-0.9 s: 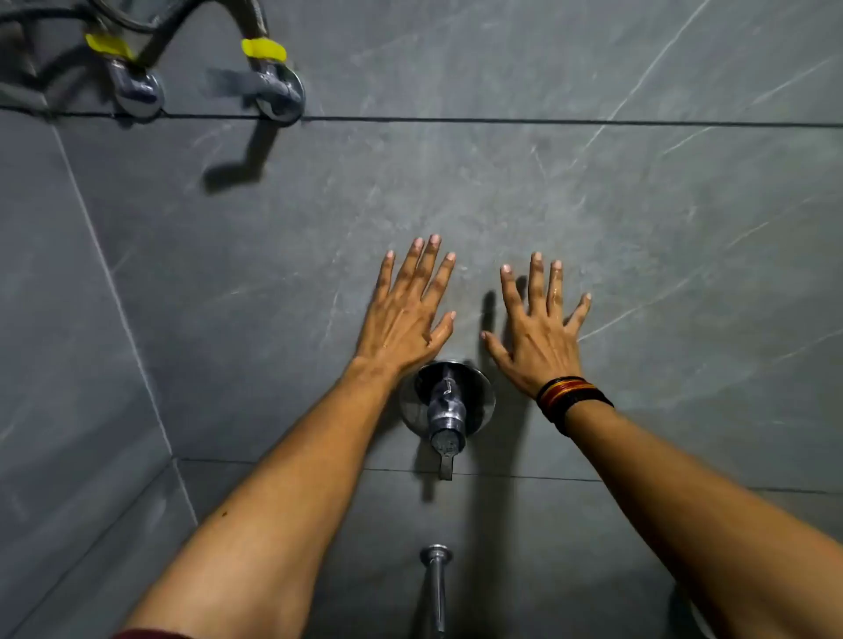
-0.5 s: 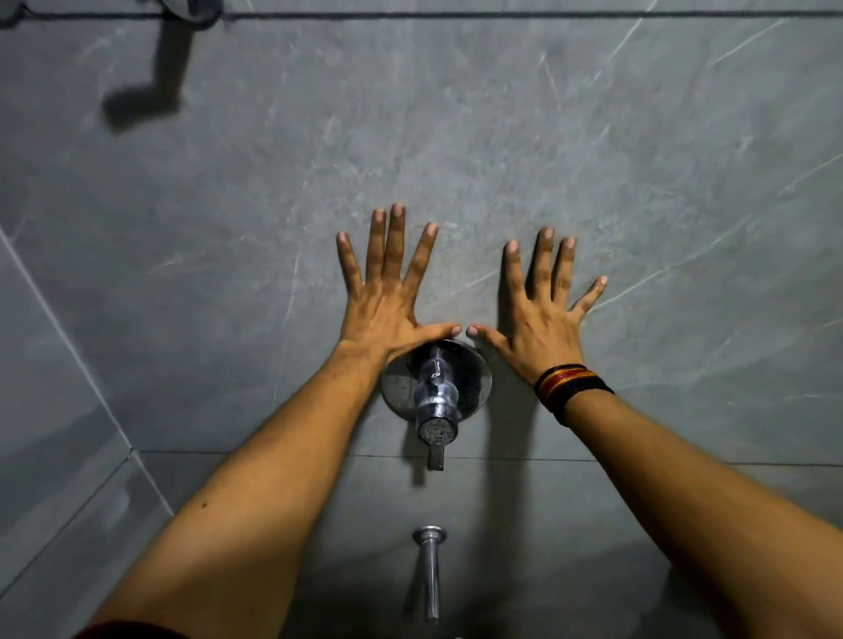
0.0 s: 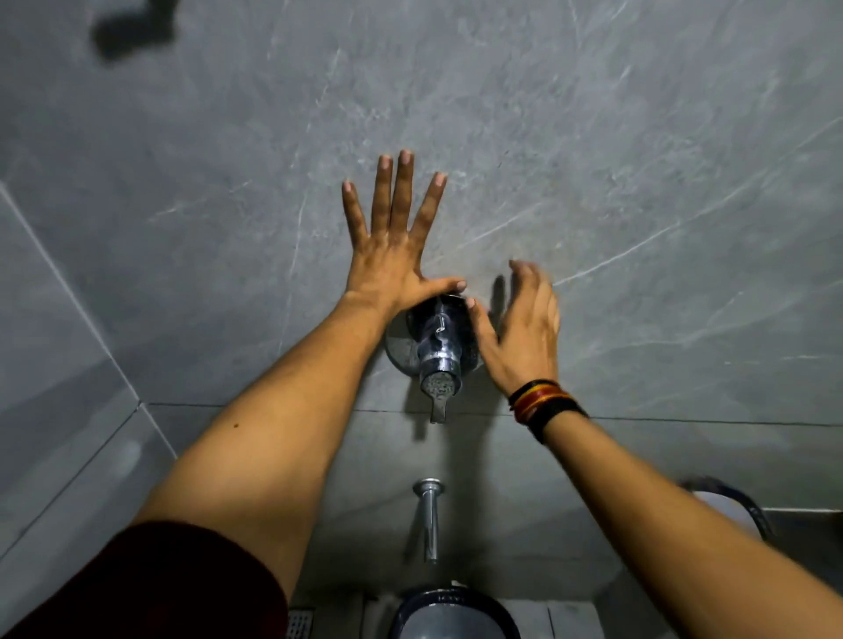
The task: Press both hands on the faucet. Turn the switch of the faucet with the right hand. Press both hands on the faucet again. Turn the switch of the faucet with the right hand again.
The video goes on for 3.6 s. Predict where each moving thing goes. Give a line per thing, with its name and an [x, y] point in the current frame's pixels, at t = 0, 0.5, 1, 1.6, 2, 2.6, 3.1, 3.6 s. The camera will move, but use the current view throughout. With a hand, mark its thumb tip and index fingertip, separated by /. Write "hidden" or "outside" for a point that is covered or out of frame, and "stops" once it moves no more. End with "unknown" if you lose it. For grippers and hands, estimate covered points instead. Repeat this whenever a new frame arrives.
left hand: [469, 282]/[429, 173] [465, 283]/[428, 173] [466, 281]/[428, 171] [467, 280]/[429, 170] [465, 281]/[428, 172] [403, 258]/[392, 168] [365, 275]/[373, 188] [378, 287]/[389, 213]
right hand: [472, 297]/[509, 266] [451, 349]/[449, 409] [484, 331]/[502, 304] [492, 287]/[529, 195] [492, 289]/[528, 195] [466, 276]/[489, 254] [434, 316]/[452, 322] [445, 310]/[450, 321]

